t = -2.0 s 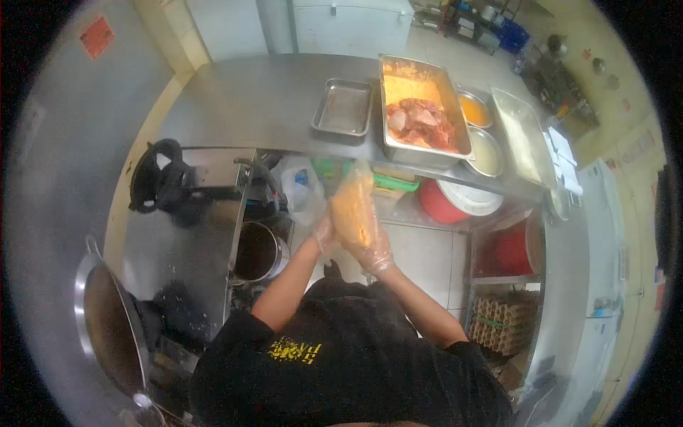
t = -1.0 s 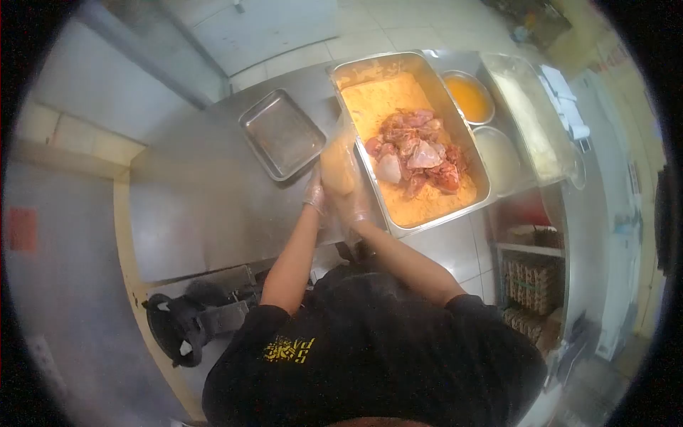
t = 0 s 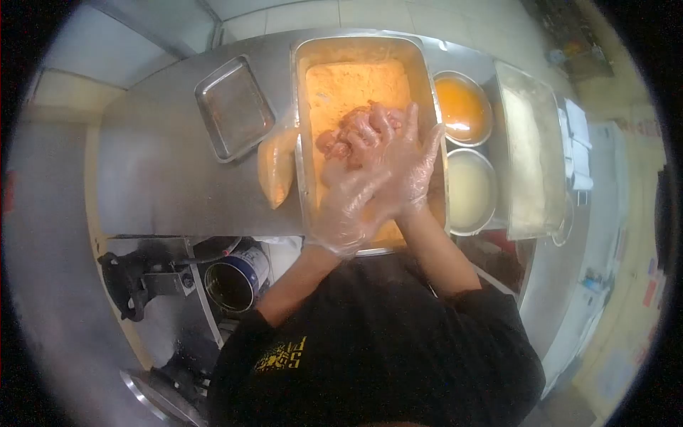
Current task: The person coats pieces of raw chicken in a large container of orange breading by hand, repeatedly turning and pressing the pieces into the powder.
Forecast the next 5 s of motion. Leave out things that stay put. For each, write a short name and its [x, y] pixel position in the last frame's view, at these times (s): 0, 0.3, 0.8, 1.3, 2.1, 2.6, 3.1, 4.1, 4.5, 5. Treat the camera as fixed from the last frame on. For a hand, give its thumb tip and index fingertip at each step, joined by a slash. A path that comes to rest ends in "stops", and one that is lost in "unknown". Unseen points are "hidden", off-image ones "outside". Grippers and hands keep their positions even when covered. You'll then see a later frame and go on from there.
pile of raw chicken pieces: [354, 141] [354, 141] [354, 141] [373, 156] [374, 162] [371, 179] [367, 136] [371, 120] [366, 127] [370, 156]
left hand: [391, 199]/[386, 177] [408, 195]/[412, 184] [331, 73]/[317, 64] [349, 74]/[339, 86] [311, 129]/[329, 132] [339, 165]/[362, 183] [331, 158]/[332, 165] [336, 75]/[359, 86] [360, 78]/[335, 90] [346, 112]/[327, 125]
right hand: [449, 129]/[405, 104] [435, 103]/[389, 97] [376, 70]/[399, 59] [371, 82]/[376, 83] [416, 97]/[387, 114] [394, 159]/[385, 176] [400, 169]/[405, 174] [380, 106]/[377, 114] [367, 90]/[376, 75] [381, 104]/[376, 111]

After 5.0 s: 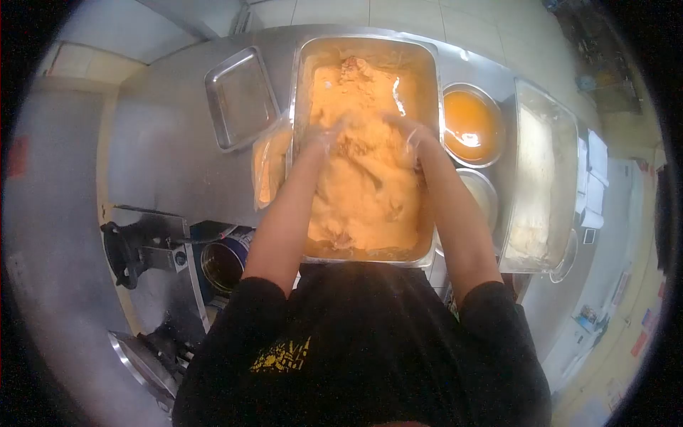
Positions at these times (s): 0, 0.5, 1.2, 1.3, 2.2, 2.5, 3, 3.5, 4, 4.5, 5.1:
pile of raw chicken pieces: [365, 165] [365, 167] [362, 156] [363, 162] [363, 141] [366, 136] [369, 161] [364, 160] [366, 155] [365, 158] [362, 160]
left hand: [346, 117]/[329, 128] [356, 163]/[350, 167] [343, 174]/[332, 177] [363, 201]/[352, 205] [346, 91]/[335, 98] [362, 63]/[339, 69] [374, 92]/[357, 98] [367, 101]/[346, 109] [336, 108]/[336, 128] [356, 135]/[346, 139] [338, 162]/[335, 173]
right hand: [382, 113]/[381, 119] [389, 134]/[384, 147] [376, 197]/[380, 197] [361, 220]/[372, 223] [376, 117]/[370, 117] [370, 68]/[389, 60] [386, 94]/[390, 100] [369, 110]/[380, 117] [401, 93]/[383, 111] [373, 143]/[376, 150] [378, 161]/[389, 174]

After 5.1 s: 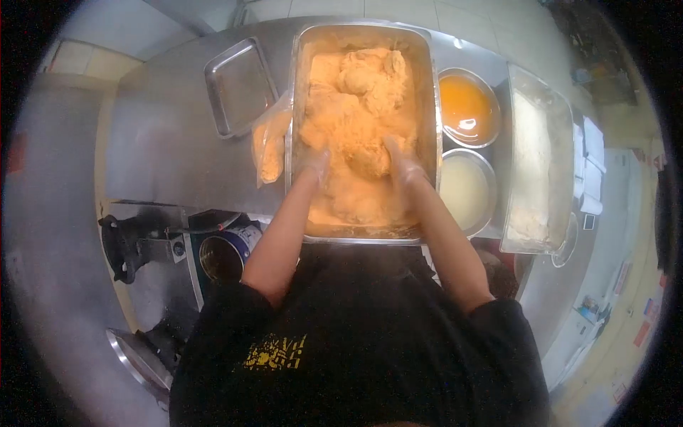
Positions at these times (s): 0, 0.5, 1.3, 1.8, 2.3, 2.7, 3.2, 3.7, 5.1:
pile of raw chicken pieces: [361, 142] [359, 147] [363, 129] [364, 136] [363, 142] [363, 141] [363, 141] [360, 132] [366, 127]
left hand: [337, 144]/[334, 158] [344, 169]/[334, 170] [356, 82]/[341, 90] [338, 100]/[335, 113] [343, 141]/[326, 141] [352, 151]/[340, 160] [355, 168]/[335, 170] [353, 124]/[336, 138] [357, 95]/[345, 107]
right hand: [376, 139]/[388, 155] [367, 179]/[374, 184] [367, 94]/[374, 100] [391, 99]/[390, 115] [370, 148]/[385, 144] [374, 146]/[393, 154] [363, 171]/[382, 170] [371, 143]/[390, 140] [384, 94]/[384, 102]

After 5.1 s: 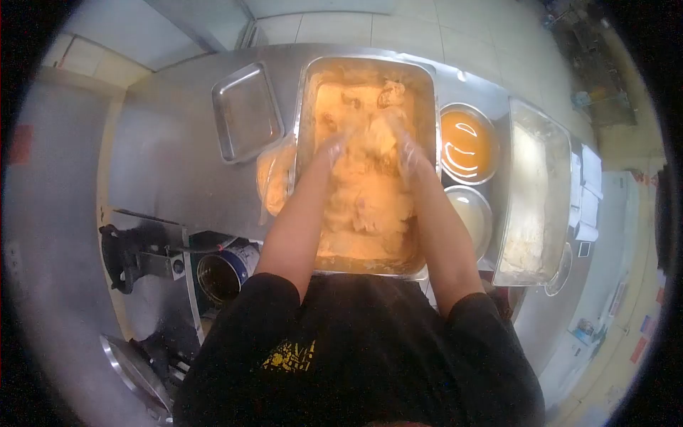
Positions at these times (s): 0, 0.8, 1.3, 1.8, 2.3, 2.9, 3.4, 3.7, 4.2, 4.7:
pile of raw chicken pieces: [368, 162] [363, 178] [362, 182] [362, 189] [368, 167] [364, 173] [371, 199] [373, 202] [368, 194] [369, 211]
left hand: [361, 131]/[349, 140] [361, 189]/[352, 198] [361, 206]/[357, 216] [361, 221]/[352, 230] [337, 117]/[334, 114] [356, 117]/[346, 121] [353, 169]/[351, 167] [350, 180]/[352, 174] [345, 106]/[342, 111] [358, 168]/[352, 168]
right hand: [387, 130]/[387, 136] [361, 212]/[369, 214] [363, 219]/[371, 209] [352, 238]/[357, 231] [394, 131]/[403, 124] [366, 112]/[371, 108] [359, 154]/[374, 145] [355, 93]/[359, 83] [349, 115]/[353, 112] [378, 173]/[381, 171]

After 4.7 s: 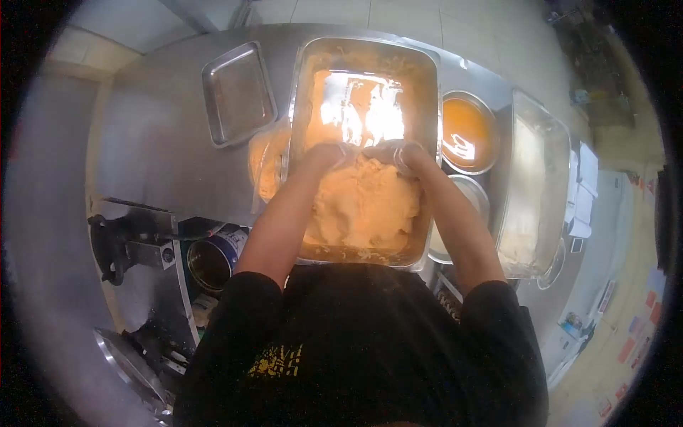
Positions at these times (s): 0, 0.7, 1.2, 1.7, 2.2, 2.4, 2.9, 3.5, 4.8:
pile of raw chicken pieces: [365, 199] [363, 210] [357, 219] [361, 207] [363, 208] [366, 214] [366, 210] [382, 227] [350, 225]
left hand: [354, 153]/[347, 153] [346, 198]/[359, 181] [337, 188]/[334, 176] [343, 180]/[339, 166] [340, 164]/[340, 165] [348, 157]/[351, 153] [370, 229]/[373, 222] [370, 127]/[363, 120] [347, 180]/[341, 169]
right hand: [375, 158]/[378, 156] [395, 177]/[392, 169] [393, 186]/[391, 168] [380, 165]/[395, 167] [397, 168]/[401, 162] [414, 164]/[415, 157] [436, 183]/[434, 179] [419, 185]/[418, 176] [428, 207]/[442, 180]

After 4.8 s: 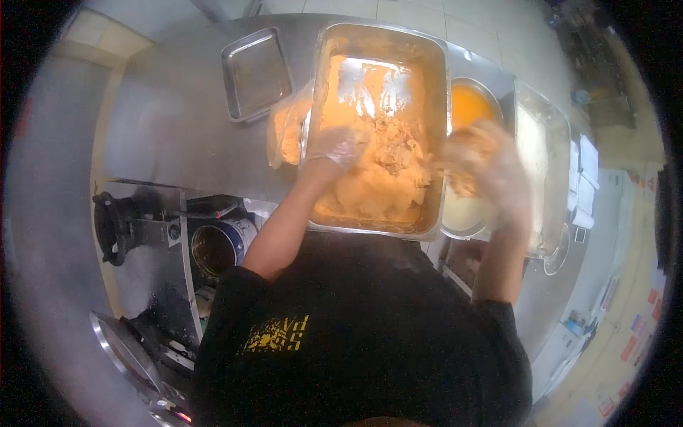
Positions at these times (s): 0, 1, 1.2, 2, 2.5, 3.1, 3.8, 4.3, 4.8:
pile of raw chicken pieces: [376, 169] [367, 166] [369, 158] [383, 162] [387, 171] [384, 164] [385, 160] [385, 163] [392, 161]
left hand: [363, 150]/[356, 142] [346, 155]/[336, 143] [341, 133]/[337, 124] [383, 162]/[374, 153] [398, 140]/[392, 132] [385, 144]/[382, 137] [384, 164]/[371, 163] [388, 147]/[381, 142] [398, 155]/[394, 149]
right hand: [446, 154]/[456, 134] [384, 177]/[384, 167] [389, 184]/[385, 169] [399, 175]/[411, 176] [410, 179]/[417, 188] [415, 178]/[424, 177] [414, 177]/[421, 170] [423, 168]/[422, 156] [396, 173]/[409, 151]

